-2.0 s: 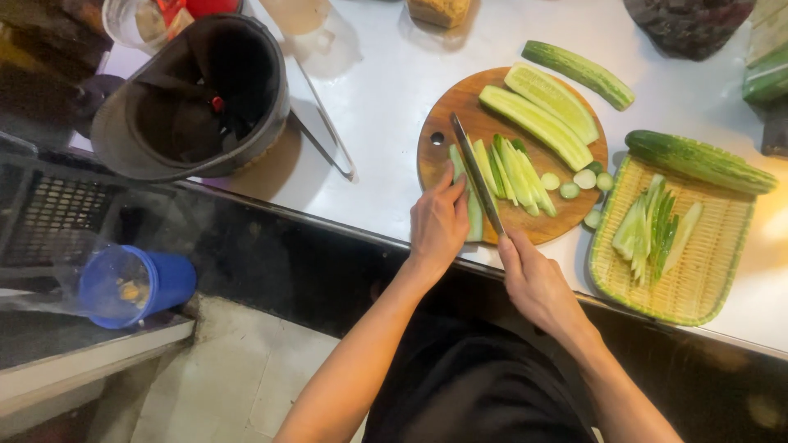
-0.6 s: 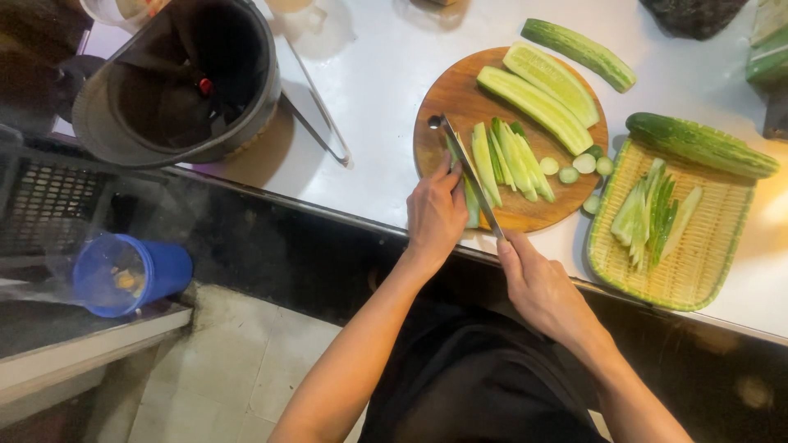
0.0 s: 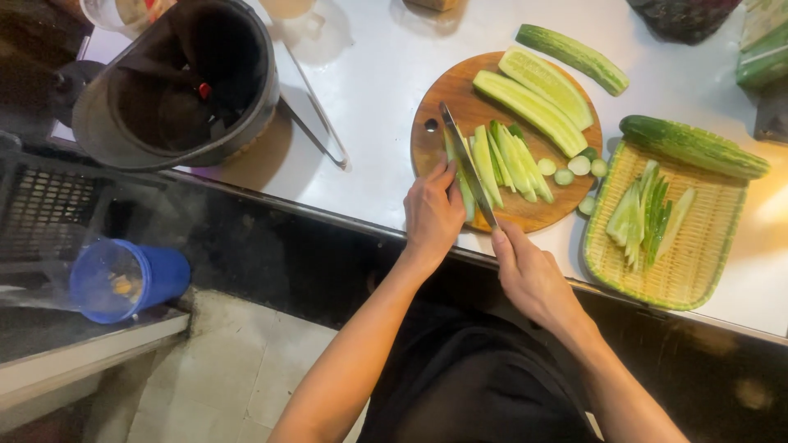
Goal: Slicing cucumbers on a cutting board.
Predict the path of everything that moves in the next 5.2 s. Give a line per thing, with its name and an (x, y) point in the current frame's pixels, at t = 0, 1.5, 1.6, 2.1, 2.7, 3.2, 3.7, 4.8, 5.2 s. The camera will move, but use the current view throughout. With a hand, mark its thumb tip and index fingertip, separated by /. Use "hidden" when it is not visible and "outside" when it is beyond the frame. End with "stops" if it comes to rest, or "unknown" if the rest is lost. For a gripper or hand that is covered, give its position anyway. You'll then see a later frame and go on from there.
left hand: (454, 178)/(458, 157) (457, 186)/(456, 166) (457, 186)/(457, 166) (456, 192)/(457, 168) (455, 186)/(458, 166) (456, 192)/(456, 168) (456, 189)/(458, 170) (452, 194)/(450, 176) (452, 193)/(451, 178)

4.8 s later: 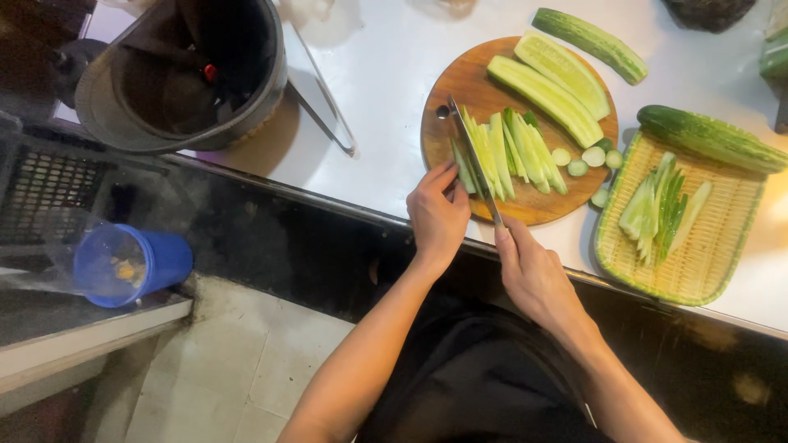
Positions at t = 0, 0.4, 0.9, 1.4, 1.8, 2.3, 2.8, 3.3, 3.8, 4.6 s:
kitchen knife: (480, 178) (474, 181) (466, 172) (503, 161) (503, 168) (568, 175) (610, 175) (553, 203) (521, 205) (500, 223)
bunch of cucumber strips: (513, 151) (513, 151) (513, 151) (513, 151) (519, 150) (520, 148) (502, 151) (505, 151) (500, 143) (491, 136)
left hand: (458, 181)/(456, 163) (458, 181)/(456, 166) (457, 180)/(457, 166) (457, 177)/(457, 163) (503, 179)/(481, 150) (504, 153)/(496, 127) (565, 159)/(568, 153) (483, 143)/(456, 111) (537, 159)/(503, 111) (509, 164)/(499, 115)
right hand: (499, 231)/(498, 218) (495, 234)/(493, 221) (490, 224)/(489, 217) (520, 220)/(519, 200) (515, 235)/(526, 201) (573, 241)/(574, 217) (605, 238)/(611, 213) (571, 258)/(577, 234) (538, 262)/(522, 246) (517, 245)/(492, 236)

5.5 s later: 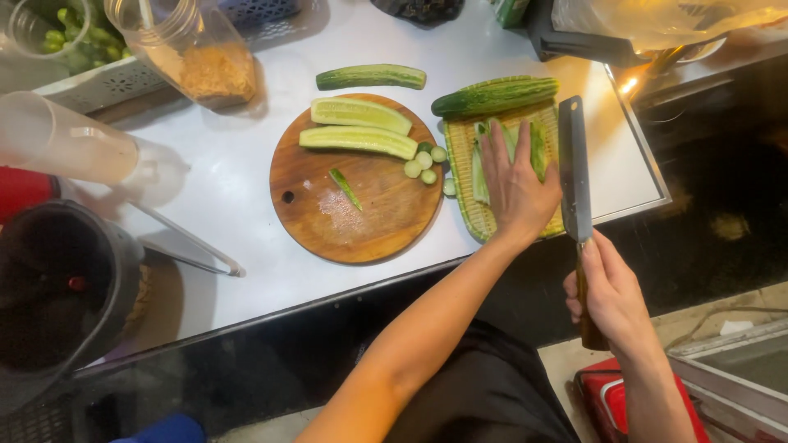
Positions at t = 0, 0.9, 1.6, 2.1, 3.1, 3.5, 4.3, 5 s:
kitchen knife: (576, 203) (536, 178) (529, 178) (529, 174) (402, 195) (404, 219) (369, 216) (366, 203)
bunch of cucumber strips: (511, 154) (495, 166) stops
long cucumber half: (358, 140) (358, 140) (358, 140) (358, 140) (339, 215) (341, 214) (361, 223) (362, 222)
thin cucumber strip: (345, 188) (330, 185) (376, 195) (409, 202) hidden hidden hidden hidden
left hand: (549, 159)/(519, 118) (333, 191)/(315, 175) (335, 195)/(323, 182) (410, 185)/(402, 166) (347, 243)/(347, 217) (357, 207)/(309, 179) (357, 216)/(344, 187) (358, 215)/(344, 190)
right hand: (584, 246)/(568, 229) (543, 229)/(543, 204) (538, 231)/(539, 206) (539, 229)/(536, 203) (428, 247)/(423, 216) (430, 261)/(426, 237) (395, 249)/(394, 228) (395, 239)/(396, 225)

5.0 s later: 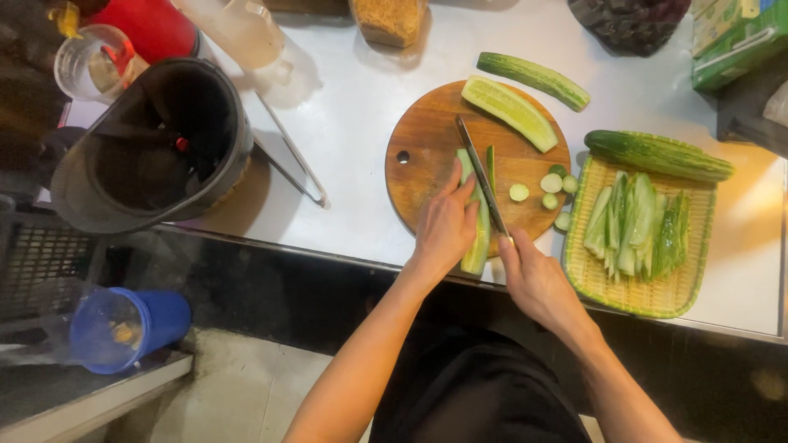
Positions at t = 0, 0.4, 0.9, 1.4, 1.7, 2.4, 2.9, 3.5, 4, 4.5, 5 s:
kitchen knife: (490, 197) (486, 198) (479, 193) (484, 200) (488, 213) (486, 209) (496, 206) (486, 212) (479, 197) (483, 201) (488, 218)
right hand: (505, 243)/(505, 230) (505, 245)/(504, 231) (499, 242)/(500, 229) (503, 249)/(503, 236) (504, 259)/(504, 247) (510, 258)/(508, 247) (511, 250)/(510, 237) (511, 260)/(509, 249) (497, 241)/(495, 229) (503, 247)/(504, 238) (505, 264)/(505, 250)

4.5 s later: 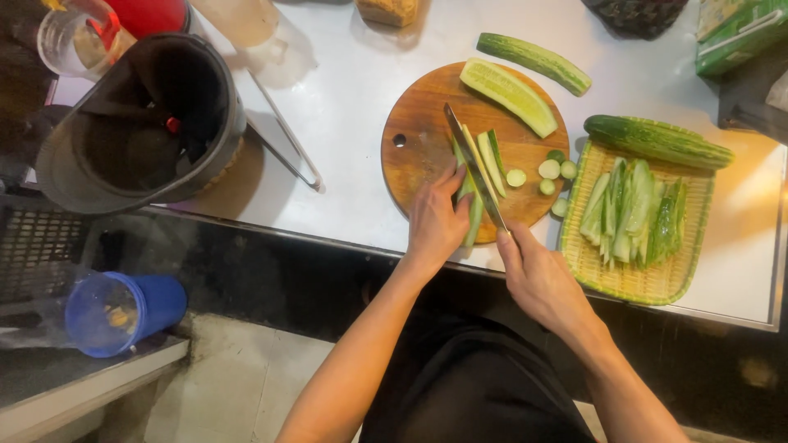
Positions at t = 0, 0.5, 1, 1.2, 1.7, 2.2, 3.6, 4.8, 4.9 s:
kitchen knife: (484, 188) (488, 206) (485, 189) (480, 189) (478, 186) (484, 189) (479, 194) stops
right hand: (504, 236)/(504, 227) (505, 254)/(505, 239) (505, 238)/(505, 227) (500, 238)/(500, 230) (497, 236)/(496, 224) (506, 239)/(505, 228) (499, 242)/(500, 232) stops

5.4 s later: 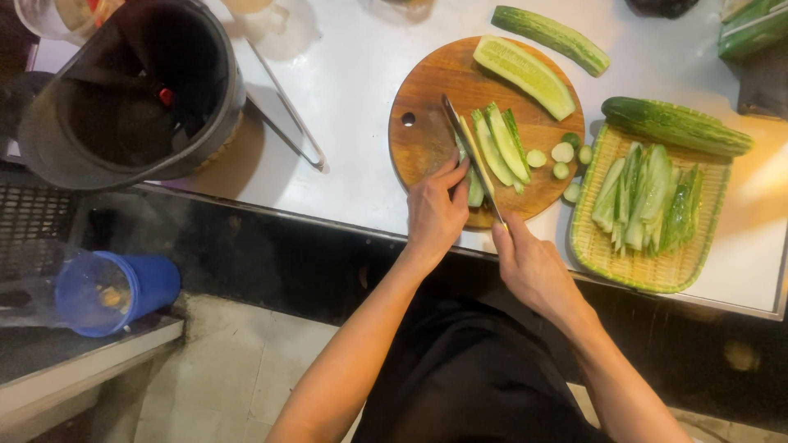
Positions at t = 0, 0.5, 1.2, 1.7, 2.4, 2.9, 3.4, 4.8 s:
kitchen knife: (480, 177) (484, 179) (477, 177) (485, 182) (479, 188) (479, 175) (479, 186) (502, 181)
right hand: (497, 229)/(498, 219) (504, 231)/(503, 216) (496, 232)/(496, 220) (505, 237)/(506, 224) (497, 237)/(498, 223) (498, 225)/(498, 215) (498, 237)/(499, 223) (520, 235)/(519, 217)

